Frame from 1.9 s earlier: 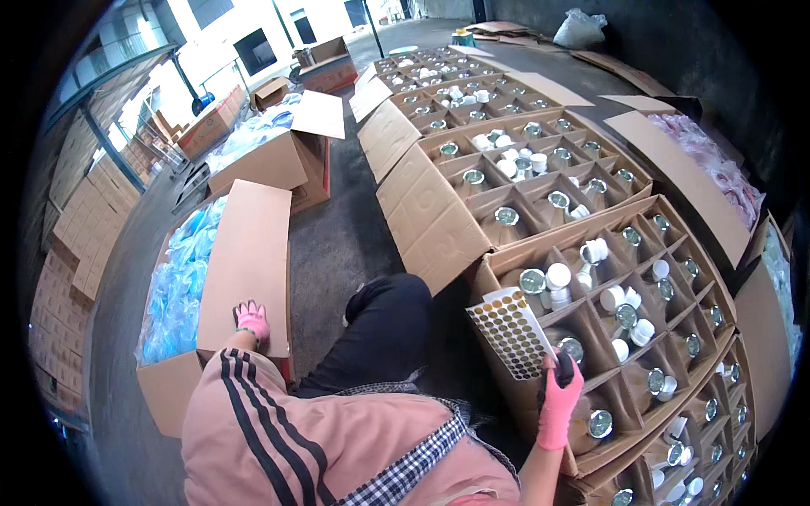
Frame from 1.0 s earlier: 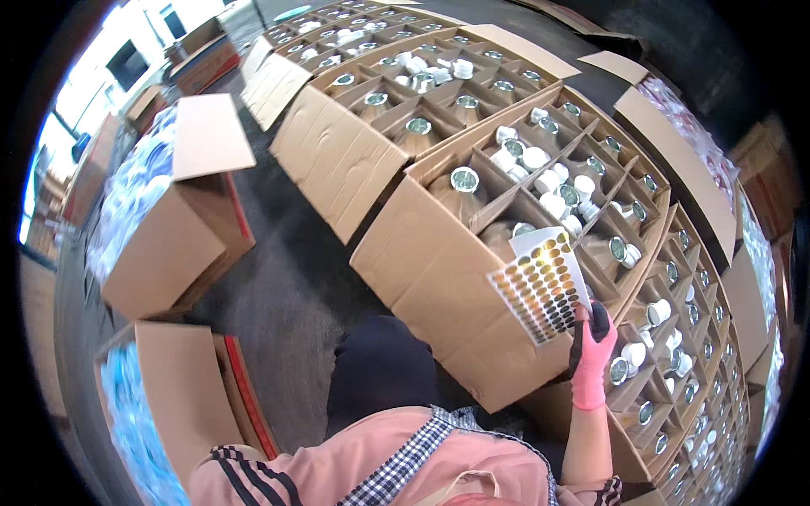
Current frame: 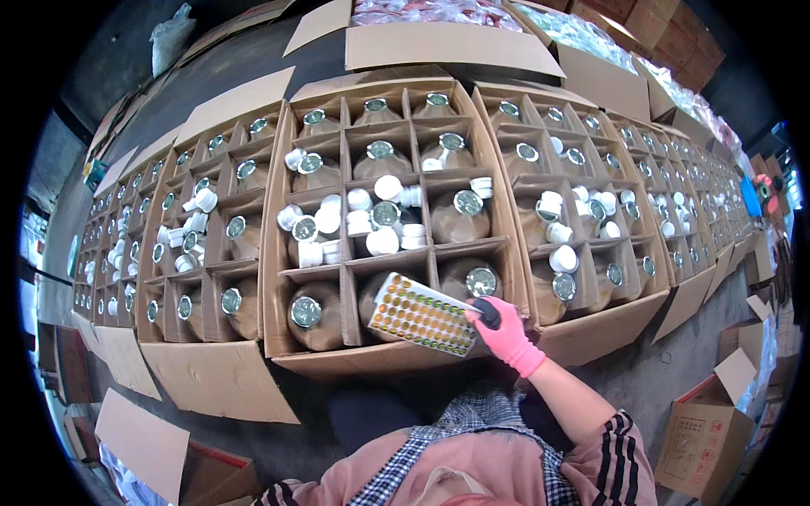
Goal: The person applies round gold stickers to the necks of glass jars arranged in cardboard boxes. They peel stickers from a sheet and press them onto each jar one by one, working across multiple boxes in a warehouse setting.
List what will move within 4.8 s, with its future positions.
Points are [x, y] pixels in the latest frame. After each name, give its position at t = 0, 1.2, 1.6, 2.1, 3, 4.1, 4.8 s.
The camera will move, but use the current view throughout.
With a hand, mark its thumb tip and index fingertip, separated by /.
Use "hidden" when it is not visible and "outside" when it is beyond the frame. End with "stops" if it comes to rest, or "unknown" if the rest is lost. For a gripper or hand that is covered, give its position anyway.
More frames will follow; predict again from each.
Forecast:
sheet of round gold stickers: [424, 316] [433, 307] [422, 310] [340, 350] [351, 379] [383, 401] [381, 405]
left hand: [342, 457]/[339, 457] [295, 358]/[272, 341] [330, 338]/[321, 284] [311, 343]/[324, 336] [344, 382]/[351, 375] [350, 379]/[362, 378] [350, 380]/[361, 381]
right hand: [465, 314]/[469, 305] [482, 306]/[482, 295] [462, 321]/[472, 307] [378, 346]/[395, 321] [368, 392]/[368, 378] [464, 304]/[467, 296] [477, 302]/[474, 291]

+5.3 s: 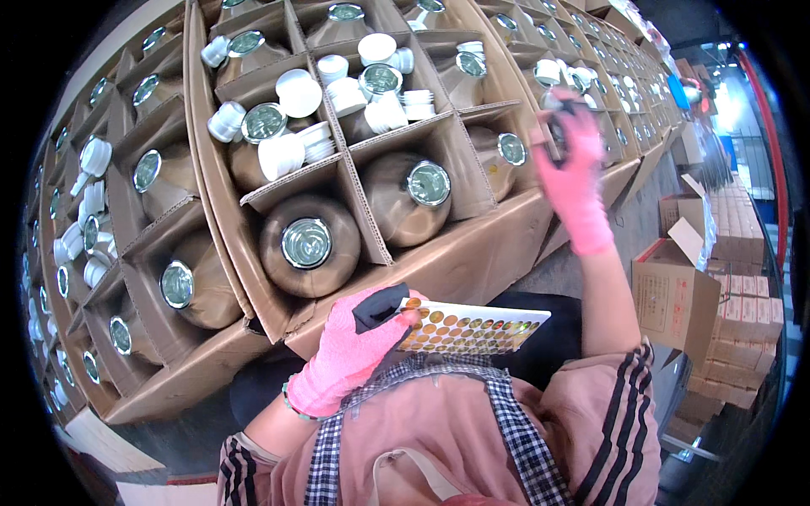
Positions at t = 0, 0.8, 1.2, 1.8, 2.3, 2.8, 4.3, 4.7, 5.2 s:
sheet of round gold stickers: [473, 329] [440, 327] [462, 325] [468, 337] [432, 292] [445, 271] [459, 305] [450, 316] [456, 311]
round gold sticker: hidden [419, 285] [417, 264] [414, 238] [412, 219] stops
left hand: [417, 315]/[424, 304] [416, 312]/[413, 288] [427, 324]/[426, 302] [428, 334]/[441, 319] [360, 279]/[356, 264] [381, 311]/[369, 272] [393, 331]/[385, 305] [398, 321]/[392, 301] [384, 314]/[382, 297]
right hand: [536, 141]/[545, 124] [435, 293]/[433, 272] [453, 248]/[460, 231] [423, 214]/[416, 199] [492, 279]/[495, 222] [533, 238]/[542, 230] [511, 274]/[517, 254] [500, 282]/[500, 257] [508, 269]/[509, 246]

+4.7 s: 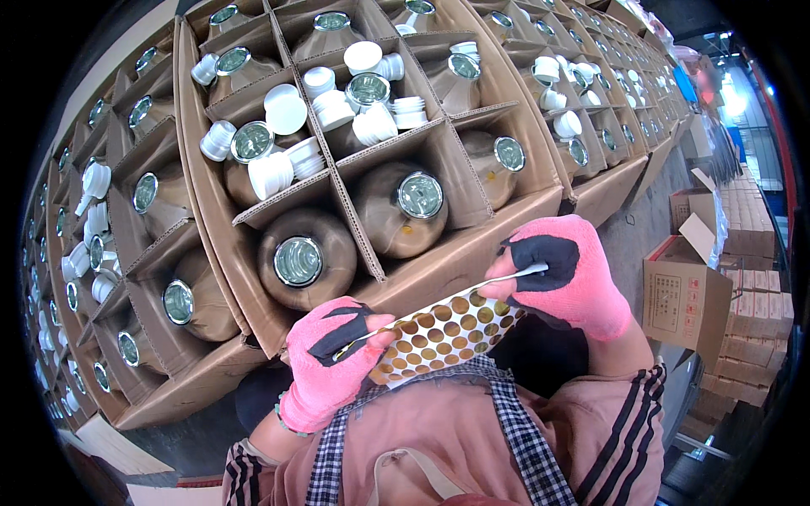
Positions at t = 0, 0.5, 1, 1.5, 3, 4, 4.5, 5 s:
sheet of round gold stickers: [440, 334] [446, 329] [446, 325] [441, 329] [495, 477] [416, 354] [409, 312] [410, 318]
round gold sticker: hidden hidden hidden hidden [313, 326] [273, 313] hidden hidden
left hand: [389, 338]/[383, 318] [374, 332]/[373, 314] [365, 329]/[364, 310] [358, 333]/[357, 315] [438, 461]/[446, 446] [373, 359]/[373, 341] [364, 326]/[358, 307] [359, 321]/[354, 306]
right hand: [491, 300]/[492, 272] [500, 285]/[502, 261] [510, 279]/[509, 249] [515, 285]/[512, 253] [365, 295]/[356, 285] [553, 160]/[531, 140] [469, 275]/[471, 234] [490, 289]/[491, 266]

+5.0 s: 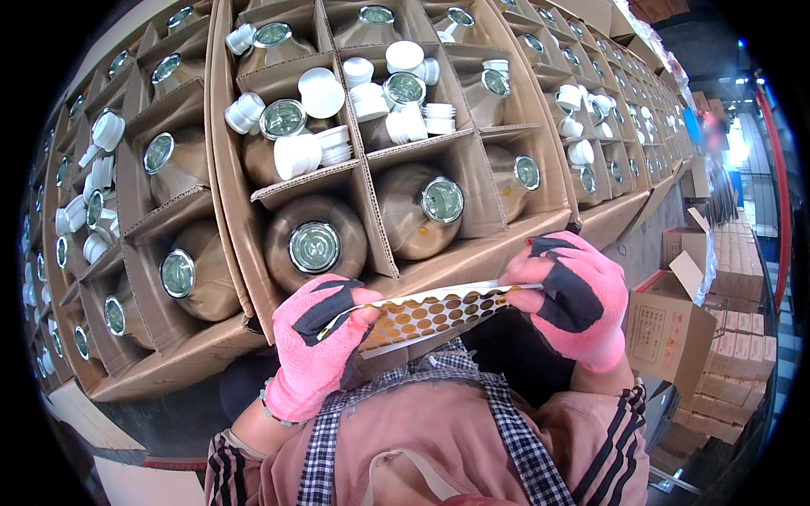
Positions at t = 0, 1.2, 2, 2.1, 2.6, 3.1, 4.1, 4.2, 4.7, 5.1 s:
sheet of round gold stickers: [430, 316] [432, 321] [444, 307] [450, 307] [445, 299] [433, 306] [428, 304] [428, 301] [445, 301] [408, 332]
left hand: [377, 314]/[371, 298] [383, 316]/[379, 299] [374, 297]/[373, 295] [384, 295]/[383, 291] [379, 290]/[376, 288] [380, 302]/[378, 288] [374, 293]/[373, 285] [373, 291]/[373, 284] [381, 299]/[379, 290] [339, 340]/[334, 327]
right hand: [508, 296]/[515, 274] [523, 322]/[519, 308] [543, 123]/[552, 117] [513, 113]/[519, 104] [485, 101]/[483, 89] [494, 280]/[497, 237] [504, 283]/[500, 275] [501, 278]/[497, 272] [443, 120]/[441, 106] [449, 99]/[438, 80]

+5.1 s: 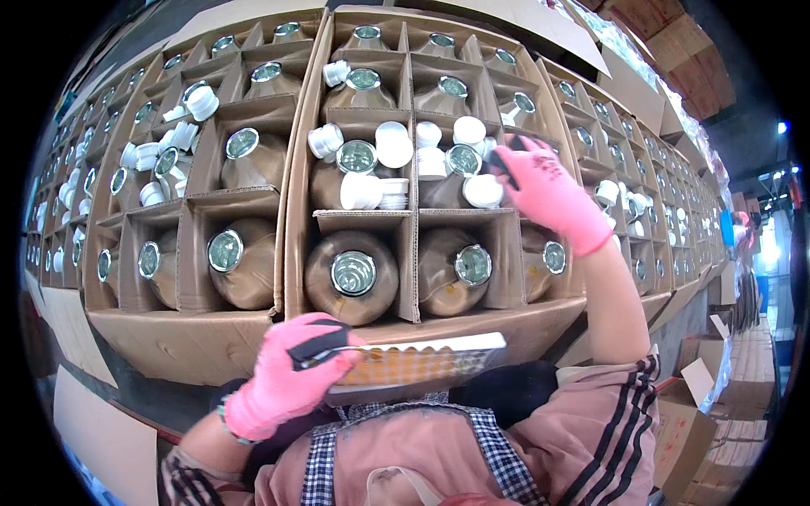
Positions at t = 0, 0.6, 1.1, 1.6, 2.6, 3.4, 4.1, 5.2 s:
sheet of round gold stickers: [418, 363] [403, 334] [403, 338] [403, 336] [402, 333] [377, 316] [369, 313] [392, 312]
left hand: [355, 351]/[355, 339] [346, 336]/[355, 318] [347, 338]/[358, 318] [350, 333]/[360, 315] [351, 321]/[357, 304] [341, 306]/[342, 293] [335, 302]/[337, 292] [342, 307]/[345, 292]
right hand: [503, 177]/[497, 158] [494, 164]/[496, 165] [486, 180]/[485, 168] [471, 190]/[471, 182] [475, 179]/[480, 136] [443, 304]/[432, 285] [442, 306]/[430, 293] [462, 249]/[457, 234]

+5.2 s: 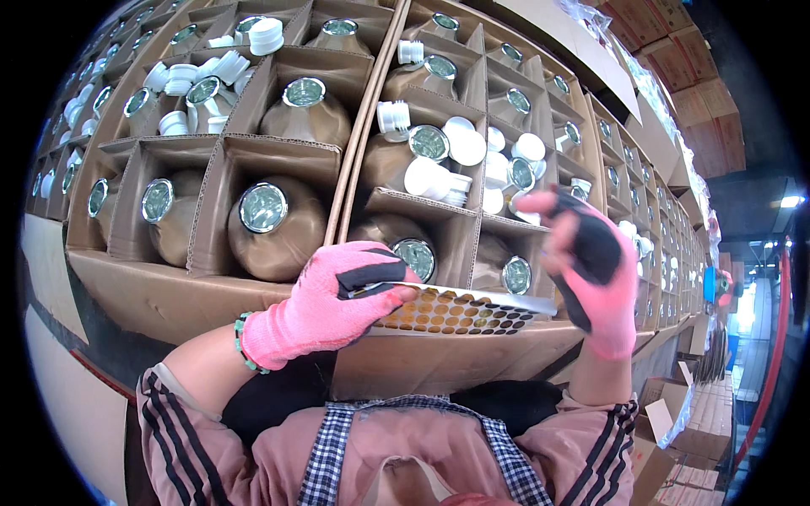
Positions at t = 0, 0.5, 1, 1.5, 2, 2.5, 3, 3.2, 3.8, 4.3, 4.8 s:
sheet of round gold stickers: [458, 311] [459, 316] [459, 315] [459, 317] [459, 318] [446, 302] [440, 306] [440, 301] [423, 286] [414, 282] [439, 270]
left hand: [404, 298]/[407, 283] [405, 306]/[417, 291] [413, 304]/[419, 285] [413, 307]/[420, 287] [411, 306]/[416, 285] [397, 291]/[403, 277] [397, 305]/[409, 289] [394, 297]/[400, 279] [393, 270]/[393, 260] [378, 260]/[382, 250] [383, 261]/[384, 250]
right hand: [544, 262]/[549, 248] [396, 174]/[402, 163] [440, 165]/[441, 155] [418, 171]/[411, 154] [414, 142]/[405, 120] [504, 309]/[525, 277] [488, 305]/[503, 292] [484, 296]/[498, 277] [493, 290]/[483, 274] [481, 288]/[475, 277] [560, 146]/[564, 138]

